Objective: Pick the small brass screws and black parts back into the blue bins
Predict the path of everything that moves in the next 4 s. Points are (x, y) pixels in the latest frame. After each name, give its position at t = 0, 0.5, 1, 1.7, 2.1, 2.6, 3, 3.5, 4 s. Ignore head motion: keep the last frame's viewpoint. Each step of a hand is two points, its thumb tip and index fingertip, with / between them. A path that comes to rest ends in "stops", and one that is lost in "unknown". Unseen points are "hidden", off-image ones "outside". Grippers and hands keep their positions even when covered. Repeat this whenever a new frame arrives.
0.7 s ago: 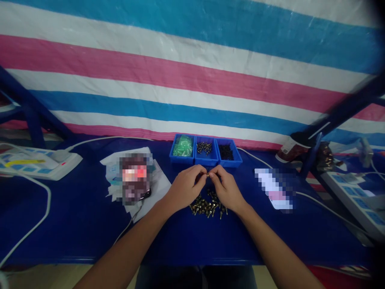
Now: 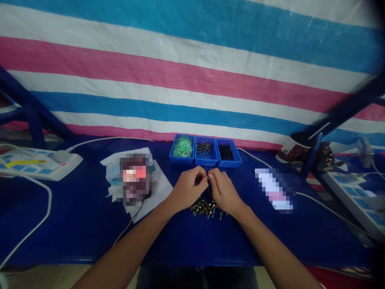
small brass screw: (207, 176) (205, 176) (210, 161) hidden hidden hidden hidden hidden hidden
small brass screw: hidden hidden (208, 191) (208, 192) (207, 176) (208, 177) (209, 175) (211, 179) hidden
left hand: (206, 178)/(207, 181) (202, 176)/(201, 178) (195, 167)/(194, 170) (196, 174)/(197, 174) (202, 177)/(205, 175) (207, 180)/(210, 173) (208, 179)/(210, 177) (207, 176)/(206, 170) (199, 169)/(199, 169)
right hand: (210, 176)/(207, 181) (208, 177)/(208, 185) (212, 171)/(214, 166) (209, 192)/(208, 191) (211, 177)/(208, 178) (209, 177)/(210, 175) (210, 176)/(211, 178) (210, 174)/(213, 186) (209, 193)/(214, 190)

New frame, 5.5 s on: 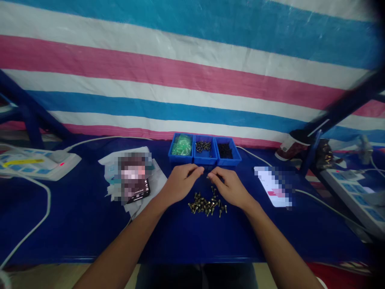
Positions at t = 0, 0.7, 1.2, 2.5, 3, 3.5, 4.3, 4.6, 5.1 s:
small brass screw: hidden hidden (211, 185) (208, 172) (205, 180) hidden hidden hidden hidden
left hand: (202, 168)/(202, 177) (198, 165)/(198, 170) (202, 171)/(202, 173) (207, 173)/(203, 177) (198, 163)/(199, 174) (196, 163)/(193, 170) (207, 175)/(208, 181) (209, 180)/(209, 186) (206, 173)/(206, 179)
right hand: (210, 175)/(211, 182) (210, 188)/(213, 185) (214, 186)/(210, 185) (210, 174)/(206, 173) (207, 177)/(211, 189) (213, 190)/(216, 187) (209, 181)/(209, 180) (209, 183)/(213, 180) (211, 178)/(207, 175)

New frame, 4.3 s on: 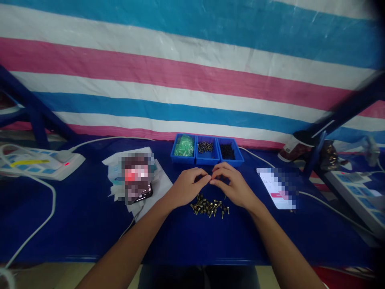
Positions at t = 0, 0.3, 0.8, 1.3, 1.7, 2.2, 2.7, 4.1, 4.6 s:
small brass screw: (211, 178) (212, 179) (209, 174) (211, 163) hidden hidden hidden hidden hidden
left hand: (210, 175)/(210, 181) (212, 180)/(212, 186) (209, 173)/(209, 180) (199, 161)/(201, 167) (201, 167)/(201, 170) (203, 176)/(204, 175) (206, 178)/(207, 177) (202, 173)/(203, 172) (205, 175)/(206, 175)
right hand: (212, 181)/(212, 180) (212, 184)/(216, 181) (214, 178)/(210, 176) (216, 170)/(216, 165) (215, 188)/(218, 185) (228, 196)/(221, 196) (221, 194)/(218, 192) (218, 172)/(223, 162) (215, 184)/(215, 184)

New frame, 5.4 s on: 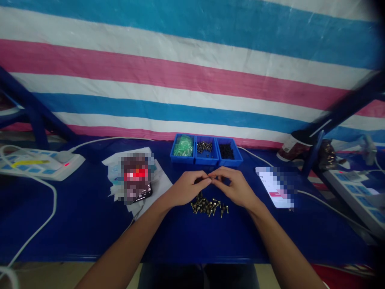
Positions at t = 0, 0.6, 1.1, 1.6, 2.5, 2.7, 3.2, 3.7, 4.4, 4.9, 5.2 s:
small brass screw: (209, 177) (212, 156) hidden hidden hidden hidden hidden hidden hidden hidden hidden
small brass screw: hidden hidden hidden hidden (210, 185) (208, 186) (205, 183) (208, 180) (212, 162) hidden hidden
left hand: (210, 179)/(208, 187) (197, 162)/(198, 171) (198, 165)/(197, 172) (200, 168)/(200, 174) (201, 178)/(202, 180) (193, 182)/(199, 184) (198, 179)/(202, 179) (211, 184)/(210, 182) (201, 166)/(200, 169) (199, 186)/(198, 184) (201, 184)/(200, 185)
right hand: (214, 181)/(208, 179) (215, 173)/(216, 167) (215, 208)/(213, 199) (212, 204)/(207, 196) (214, 182)/(211, 181) (211, 184)/(207, 181) (206, 186)/(207, 185) (208, 179)/(213, 183) (215, 169)/(215, 166) (218, 184)/(219, 183) (216, 179)/(212, 181)

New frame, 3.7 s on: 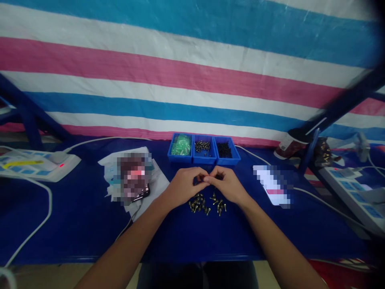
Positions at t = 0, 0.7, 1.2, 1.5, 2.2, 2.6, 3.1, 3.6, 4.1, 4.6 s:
small brass screw: (206, 178) (209, 160) hidden hidden hidden hidden hidden hidden hidden hidden
small brass screw: hidden (195, 187) (195, 184) (198, 181) (208, 179) (207, 178) (207, 175) (208, 170) hidden hidden
left hand: (208, 182)/(207, 180) (198, 164)/(197, 168) (197, 184)/(195, 183) (198, 183)/(197, 183) (210, 184)/(209, 180) (209, 182)/(209, 181) (205, 179)/(206, 177) (195, 162)/(194, 169) (195, 185)/(197, 185) (196, 190)/(198, 189)
right hand: (205, 178)/(211, 181) (212, 168)/(212, 164) (216, 182)/(216, 181) (214, 177)/(209, 179) (206, 180)/(214, 181) (206, 181)/(213, 182) (209, 176)/(204, 173) (211, 173)/(210, 177) (213, 169)/(212, 167) (207, 178)/(205, 175)

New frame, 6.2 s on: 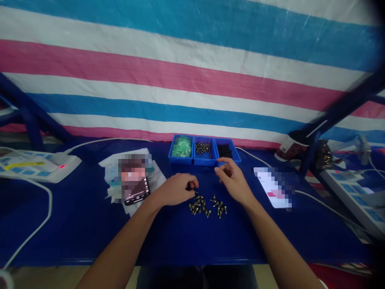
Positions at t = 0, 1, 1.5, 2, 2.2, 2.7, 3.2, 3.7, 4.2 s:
small brass screw: (196, 192) (199, 185) (204, 180) (206, 180) hidden hidden hidden hidden hidden
small brass screw: hidden hidden hidden (202, 191) (202, 191) (203, 190) (204, 180) (206, 175) (206, 178)
left hand: (191, 192)/(198, 190) (199, 186)/(201, 186) (202, 184)/(204, 183) (200, 176)/(199, 177) (198, 183)/(198, 182) (201, 192)/(205, 189) (202, 183)/(204, 180) (204, 180)/(207, 174) (204, 180)/(209, 180)
right hand: (216, 169)/(217, 162) (207, 182)/(202, 176) (207, 182)/(204, 183) (209, 178)/(210, 183) (218, 166)/(220, 157) (214, 170)/(212, 169) (208, 181)/(203, 180) (209, 178)/(203, 177) (208, 178)/(207, 183)

